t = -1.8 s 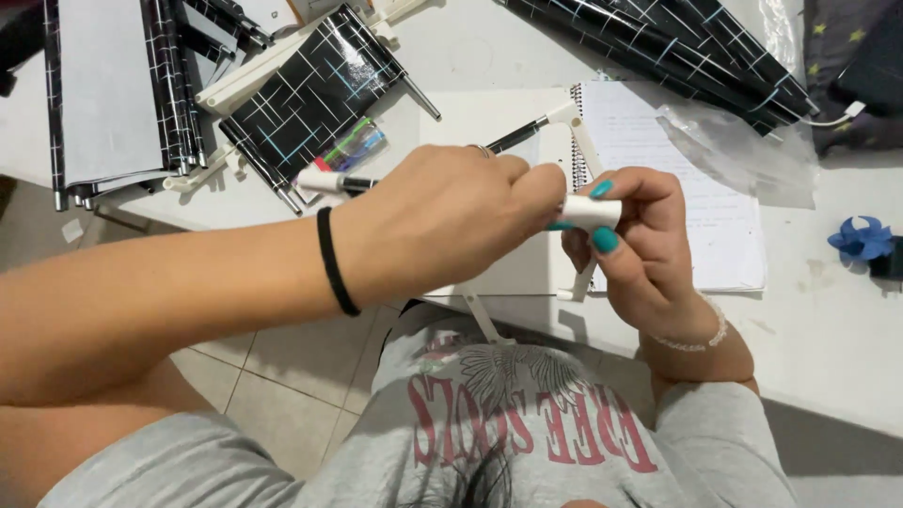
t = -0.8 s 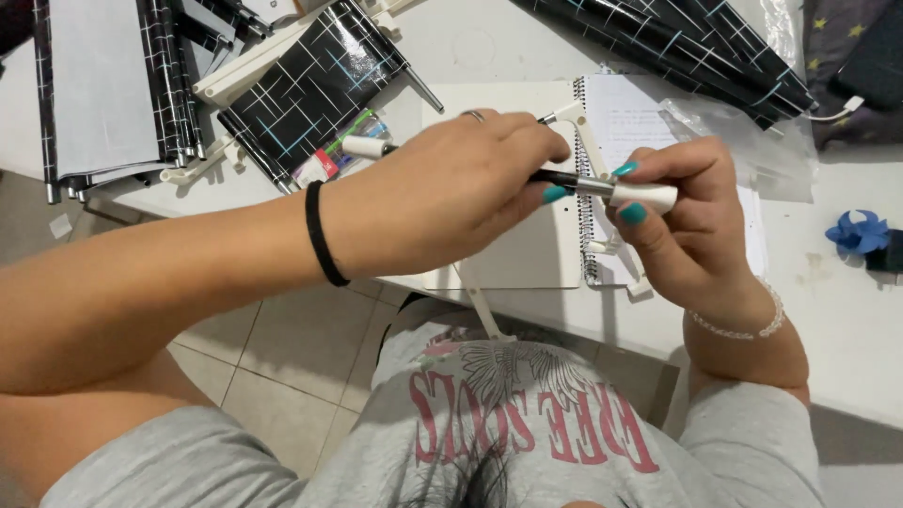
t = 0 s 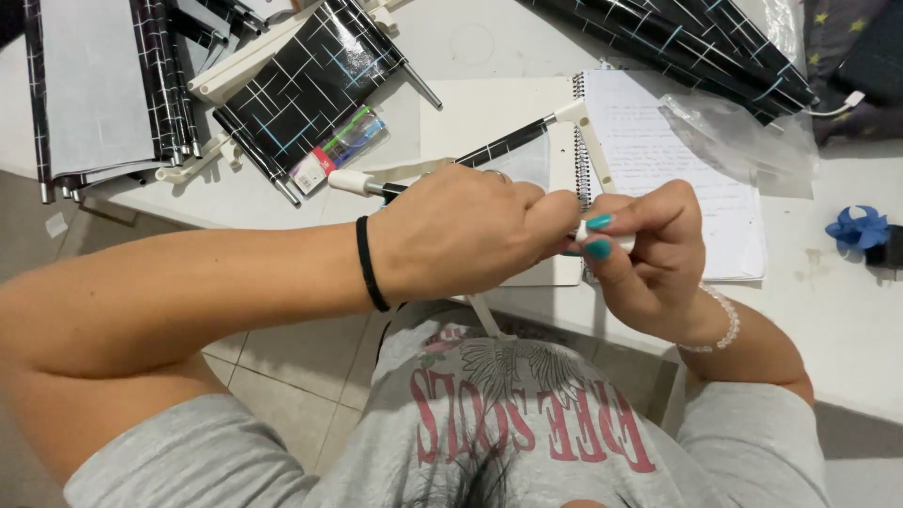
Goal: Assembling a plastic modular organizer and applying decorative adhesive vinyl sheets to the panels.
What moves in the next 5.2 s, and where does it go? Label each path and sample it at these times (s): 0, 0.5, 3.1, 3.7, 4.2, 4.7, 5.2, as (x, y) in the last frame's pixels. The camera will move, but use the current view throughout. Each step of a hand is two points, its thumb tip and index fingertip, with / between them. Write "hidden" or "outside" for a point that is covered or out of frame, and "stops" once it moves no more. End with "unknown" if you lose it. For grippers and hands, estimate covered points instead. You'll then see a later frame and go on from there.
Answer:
black grid-patterned panel with two rods: (508, 159) (503, 159) (484, 11) (509, 87) (498, 157) (464, 190) (466, 190)
white plastic side bracket: (601, 247) (592, 260) (859, 67) (676, 213) (720, 225) (674, 251) (656, 264)
white plastic side bracket: (388, 175) (372, 181) hidden hidden (595, 62) (550, 99) (497, 114)
white plastic side bracket: (598, 162) (586, 165) (435, 153) (417, 209) (491, 267) (427, 261) (420, 258)
white plastic side bracket: (481, 310) (475, 310) hidden hidden (482, 88) (463, 96) (439, 110)
right hand: (602, 243)/(614, 228) (596, 224)/(613, 215) (824, 70)/(855, 65) (665, 199)/(687, 201) (602, 223)/(591, 234) (524, 277)/(549, 271) (521, 292)/(547, 279)

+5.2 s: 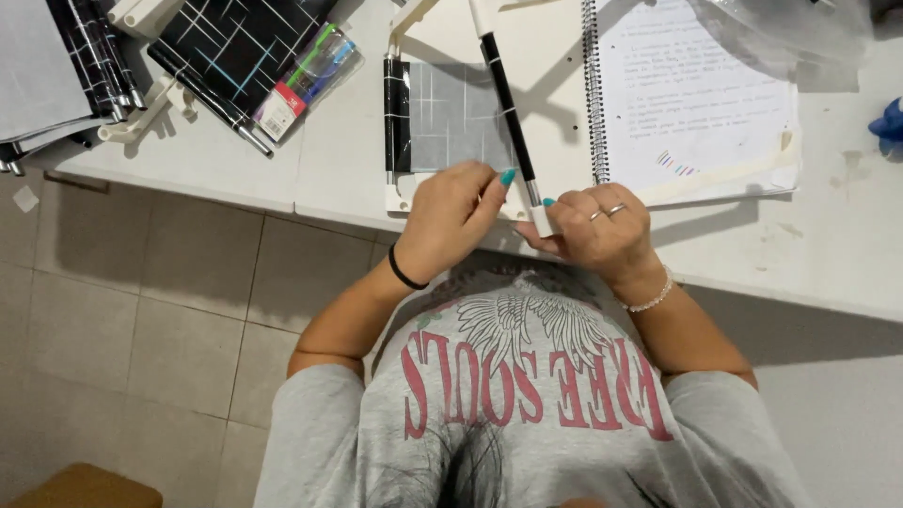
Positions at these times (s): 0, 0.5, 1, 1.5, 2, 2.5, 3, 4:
black grid-patterned panel with two rods: (454, 117) (457, 99) (467, 94) (472, 88) (465, 99) (428, 93) (469, 113) (453, 135)
white plastic side bracket: (680, 188) (733, 159) (771, 151) (757, 156) (752, 180) (889, 188) (736, 86) (727, 106)
white plastic side bracket: (487, 11) (549, 14) outside (565, 2) stops
white plastic side bracket: (409, 202) (480, 229) (495, 221) (503, 223) (490, 220) (484, 211) (464, 231) (566, 230)
white plastic side bracket: (412, 14) outside outside outside outside outside outside (416, 18)
left hand: (512, 179)/(511, 190) (567, 211)/(573, 192) (595, 186)/(595, 174) (610, 160)/(610, 149) (610, 194)/(585, 190) (565, 160)/(532, 164) (573, 239)/(572, 212) (542, 236)/(546, 217)
right hand: (525, 231)/(554, 214) (568, 242)/(600, 215) (595, 213)/(628, 198) (590, 201)/(642, 183) (572, 229)/(621, 217) (660, 217)/(737, 223) (597, 130)/(626, 102) (537, 119)/(549, 132)

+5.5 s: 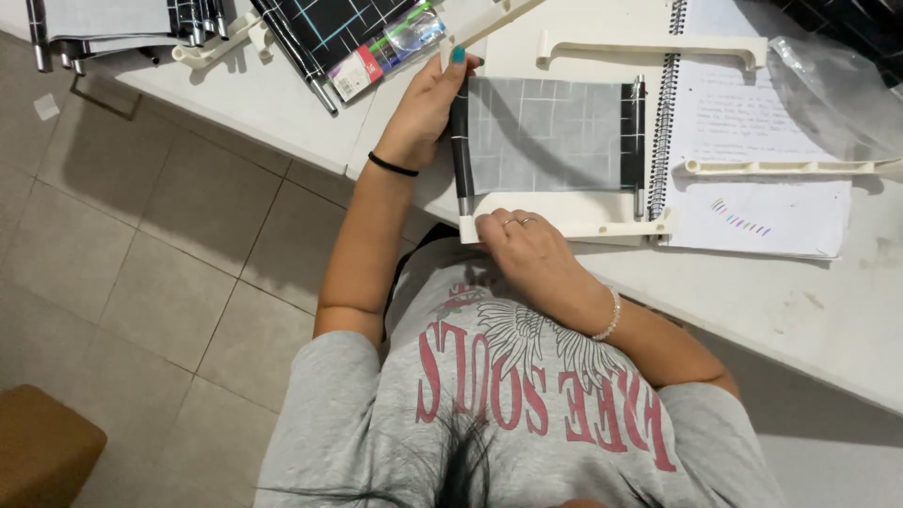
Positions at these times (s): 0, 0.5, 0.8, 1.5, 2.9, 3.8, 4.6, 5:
black grid-patterned panel with two rods: (547, 135) (569, 145) (569, 144) (565, 147) (582, 139) (578, 137) stops
white plastic side bracket: (571, 227) (645, 203) (672, 185) (744, 147) (746, 129) (772, 158) (728, 143) (695, 170)
white plastic side bracket: (494, 17) (510, 38) (507, 43) (504, 41) (547, 42) (492, 17) (524, 24) (524, 24)
left hand: (460, 57)/(476, 64) (490, 74)/(494, 82) (499, 80)/(492, 82) (497, 67)/(451, 94) (547, 85)/(529, 94) (477, 45)/(457, 66) (603, 184)/(567, 169) (606, 199)/(601, 184)
right hand: (481, 255)/(489, 233) (545, 236)/(548, 226) (546, 223)/(562, 225) (569, 202)/(591, 227) (581, 179)/(589, 205) (600, 204)/(620, 211) (582, 206)/(605, 196) (587, 210)/(610, 200)

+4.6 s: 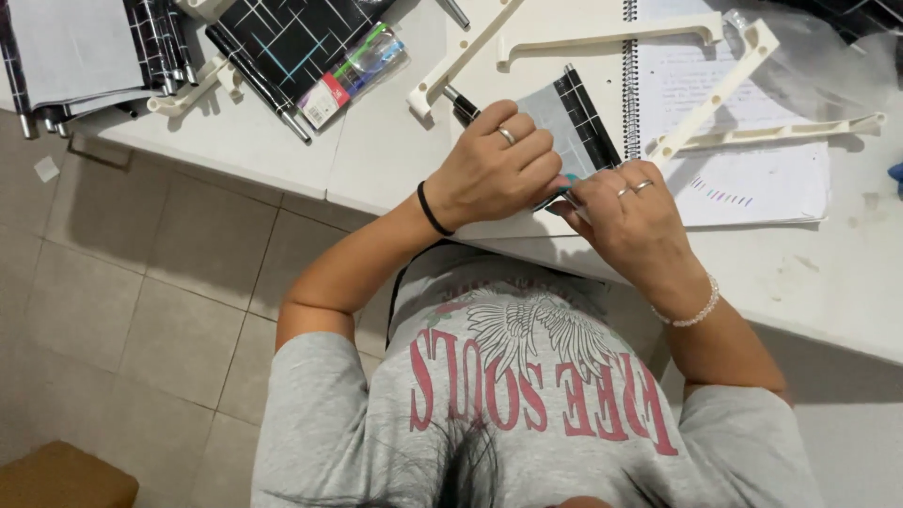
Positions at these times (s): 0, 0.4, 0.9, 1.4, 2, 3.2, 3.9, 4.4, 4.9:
black grid-patterned panel with two rods: (547, 130) (541, 130) (532, 135) (532, 147) (542, 155) (479, 150) (457, 159) (485, 167) (474, 115)
white plastic side bracket: (691, 124) (665, 153) (733, 141) (698, 200) (772, 183) (741, 154) stops
left hand: (569, 180)/(536, 169) (576, 194)/(571, 179) (566, 230)/(562, 206) (567, 239)/(569, 219) (575, 245)/(570, 224) (462, 200)/(450, 195) (379, 170)/(389, 173) (360, 158)/(364, 146) (349, 116)/(315, 83)
right hand: (558, 203)/(580, 190) (563, 206)/(584, 194) (560, 245)/(587, 232) (570, 270)/(589, 249) (591, 268)/(595, 265) (583, 166)/(561, 150) (558, 247)/(545, 187) (600, 203)/(600, 172) (617, 81)/(621, 67)

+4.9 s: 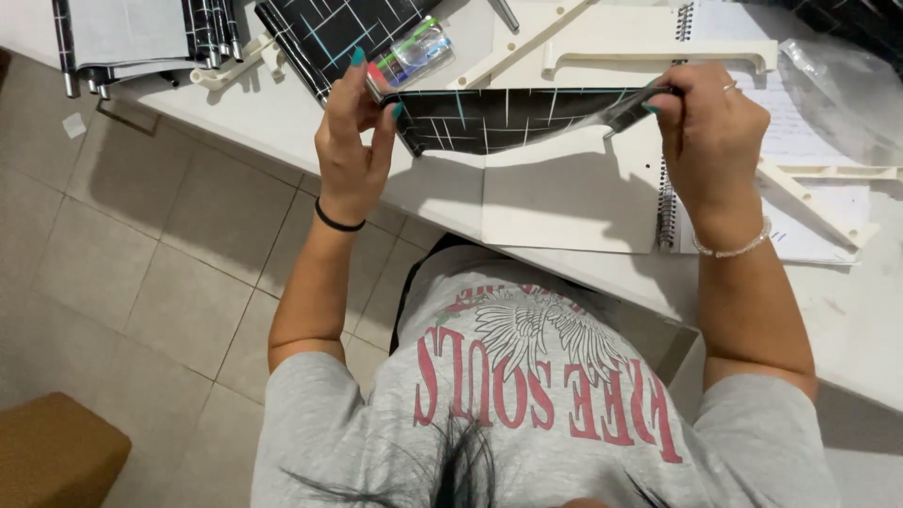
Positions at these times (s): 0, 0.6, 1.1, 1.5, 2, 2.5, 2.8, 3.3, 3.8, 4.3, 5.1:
black grid-patterned panel with two rods: (515, 117) (513, 116) (513, 120) (512, 120) (513, 107) (367, 11) (348, 21) stops
white plastic side bracket: (660, 49) (660, 49) (660, 49) (660, 49) (660, 49) (660, 49) (660, 49) (660, 49) (660, 49) (660, 49) (591, 14)
white plastic side bracket: (793, 190) (793, 190) (793, 190) (793, 190) (793, 190) (793, 190) (793, 190) (806, 179) (639, 149) (645, 143) (701, 112)
left hand: (388, 105)/(360, 70) (381, 110)/(371, 84) (382, 109)/(369, 82) (385, 109)/(373, 83) (376, 96)/(362, 68) outside outside (393, 6)/outside (561, 57)/(558, 57) (502, 35)/(525, 34) (576, 37)/(605, 33)
right hand: (662, 97)/(667, 83) (668, 89)/(685, 73) (665, 95)/(684, 83) (669, 93)/(687, 81) (660, 83)/(680, 65) (525, 4)/outside (669, 89)/(672, 62) (703, 147)/(716, 134) (557, 190)/(549, 199) (575, 192)/(592, 183) (685, 133)/(707, 96)

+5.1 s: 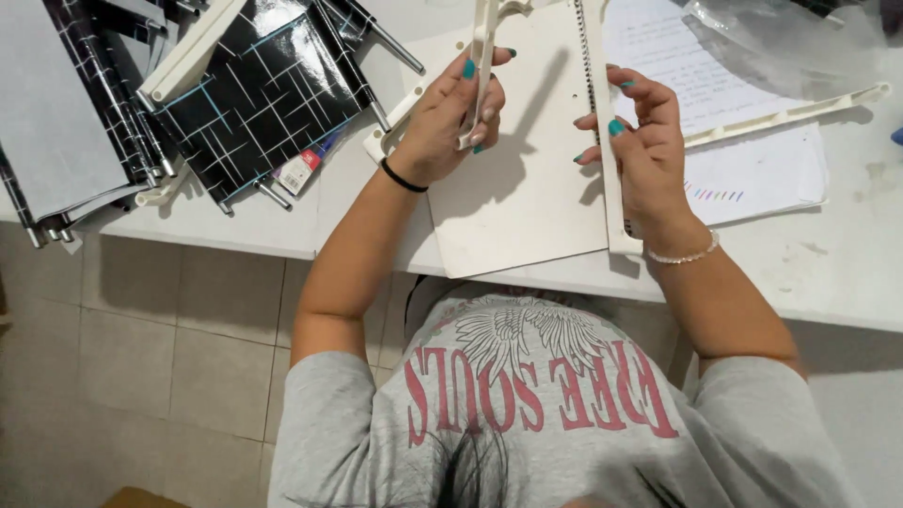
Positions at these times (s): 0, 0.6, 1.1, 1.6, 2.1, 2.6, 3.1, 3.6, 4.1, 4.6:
white plastic side bracket: (483, 49) (492, 39) (491, 43) (481, 39) (426, 115) (441, 136) (462, 63) (444, 50) (412, 148) (410, 145)
white plastic side bracket: (607, 127) (610, 119) (626, 113) (702, 94) (573, 151) (561, 144) (565, 139) (572, 135) (554, 148) (562, 141)
white plastic side bracket: (430, 87) (430, 87) (430, 87) (430, 87) (430, 87) (430, 87) (430, 87) (397, 51) (389, 80) (389, 80)
left hand: (477, 72)/(506, 57) (481, 75)/(520, 63) (486, 78)/(516, 74) (470, 65)/(503, 79) (423, 159)/(413, 113) (432, 210)/(422, 167) (444, 112)/(450, 63) (435, 81)/(434, 39) (415, 218)/(402, 182) (417, 212)/(401, 181)
right hand: (612, 132)/(621, 94) (618, 128)/(633, 85) (612, 121)/(632, 65) (712, 94)/(711, 81) (581, 179)/(571, 176) (562, 190)/(555, 174) (549, 198)/(552, 175) (559, 189)/(561, 152) (548, 194)/(537, 169) (562, 192)/(549, 165)

